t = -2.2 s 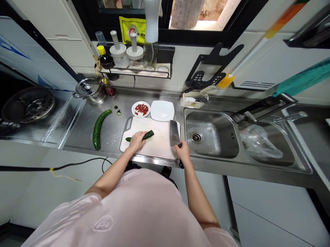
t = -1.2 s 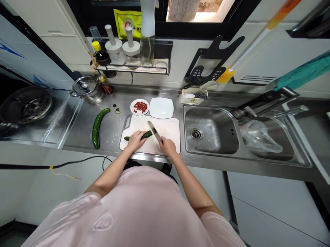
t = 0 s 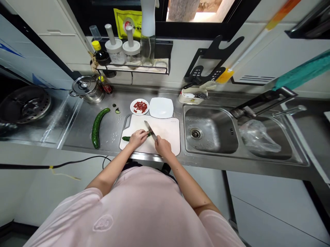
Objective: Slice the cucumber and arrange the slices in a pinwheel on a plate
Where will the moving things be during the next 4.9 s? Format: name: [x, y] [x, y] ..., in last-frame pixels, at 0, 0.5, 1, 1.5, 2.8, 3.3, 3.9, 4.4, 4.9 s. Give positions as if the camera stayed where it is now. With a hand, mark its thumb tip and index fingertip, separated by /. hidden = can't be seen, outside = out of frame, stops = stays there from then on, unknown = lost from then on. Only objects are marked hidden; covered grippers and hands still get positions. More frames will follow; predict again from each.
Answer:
cleaver with black handle: [152, 133] [152, 135] [156, 141] [155, 139] [153, 137] stops
right hand: [157, 141]/[157, 140] [157, 142]/[157, 141] [162, 149]/[161, 148] [161, 147]/[160, 146] [158, 144]/[157, 144] [159, 146]/[158, 145] [157, 142]/[156, 142] stops

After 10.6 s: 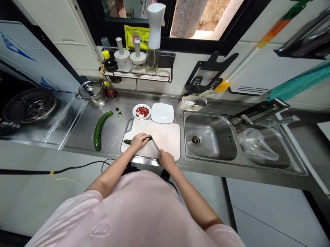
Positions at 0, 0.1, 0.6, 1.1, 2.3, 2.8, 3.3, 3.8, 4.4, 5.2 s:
cleaver with black handle: [157, 147] [157, 147] [154, 142] [151, 136] [160, 140] [162, 140] [164, 141] [164, 140] [164, 140] [160, 136]
thin round cucumber slice: hidden hidden hidden hidden [149, 133] [141, 127] [137, 122] stops
left hand: [148, 139]/[150, 137] [148, 139]/[150, 137] [148, 139]/[150, 137] [149, 139]/[151, 137] [149, 134]/[148, 131] [141, 126]/[140, 125] [135, 123]/[135, 121] [137, 124]/[138, 124] [136, 124]/[138, 124] [145, 136]/[146, 135]
right hand: [162, 155]/[161, 154] [162, 156]/[161, 155] [159, 149]/[158, 148] [156, 143]/[155, 142] [166, 145]/[165, 138] [169, 146]/[169, 140] [170, 147]/[170, 141] [171, 147]/[171, 141] [171, 147]/[170, 142] [162, 144]/[162, 144]

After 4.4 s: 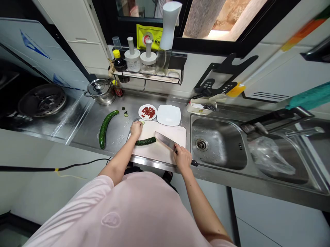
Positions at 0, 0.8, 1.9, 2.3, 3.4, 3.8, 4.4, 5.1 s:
cleaver with black handle: [169, 143] [165, 139] [158, 141] [160, 144] [158, 141] [160, 145] [158, 143] [160, 147]
left hand: [142, 125]/[143, 124] [150, 137]/[151, 137] [154, 140]/[155, 139] stops
right hand: [175, 151]/[175, 145] [167, 147]/[167, 147] [163, 150]/[163, 150] [164, 153]/[164, 154] [163, 150]/[162, 149] [165, 154]/[164, 153] [163, 151]/[163, 151] [165, 155]/[165, 155]

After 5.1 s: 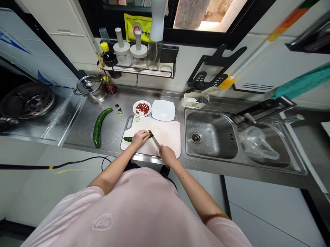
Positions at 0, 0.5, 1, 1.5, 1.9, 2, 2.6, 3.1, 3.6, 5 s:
cleaver with black handle: [156, 142] [154, 139] [155, 141] [155, 142] [154, 139] [153, 139] [153, 138] [155, 142] [152, 136] [151, 135]
right hand: [161, 150]/[161, 150] [158, 145]/[158, 146] [160, 148]/[160, 148] [160, 149]/[159, 149] [158, 146]/[157, 146] [158, 146]/[157, 146] [158, 145]/[157, 145] [160, 149]/[159, 149] [156, 143]/[155, 143] [156, 142]/[155, 142]

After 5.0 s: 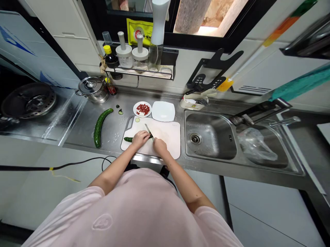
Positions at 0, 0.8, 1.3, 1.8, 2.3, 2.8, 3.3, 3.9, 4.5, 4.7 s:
cleaver with black handle: [151, 135] [157, 145] [153, 138] [154, 140] [157, 146] [159, 147] [160, 139] [164, 142] stops
thin round cucumber slice: hidden hidden hidden hidden hidden [153, 136] [155, 132] [155, 133] [154, 132] [146, 125]
left hand: [149, 136]/[151, 135] [150, 136]/[151, 135] [149, 136]/[151, 135] [150, 136]/[151, 136] [150, 136]/[151, 135] [150, 136]/[151, 136] [146, 132]/[147, 130] [155, 136]/[156, 129] [153, 131]/[154, 131] [146, 126]/[145, 126]
right hand: [156, 142]/[155, 142] [161, 153]/[160, 153] [157, 145]/[156, 145] [159, 147]/[157, 147] [162, 154]/[161, 154] [163, 154]/[163, 155] [165, 150]/[165, 145] [166, 151]/[166, 142] [168, 151]/[168, 143] [170, 150]/[170, 143]

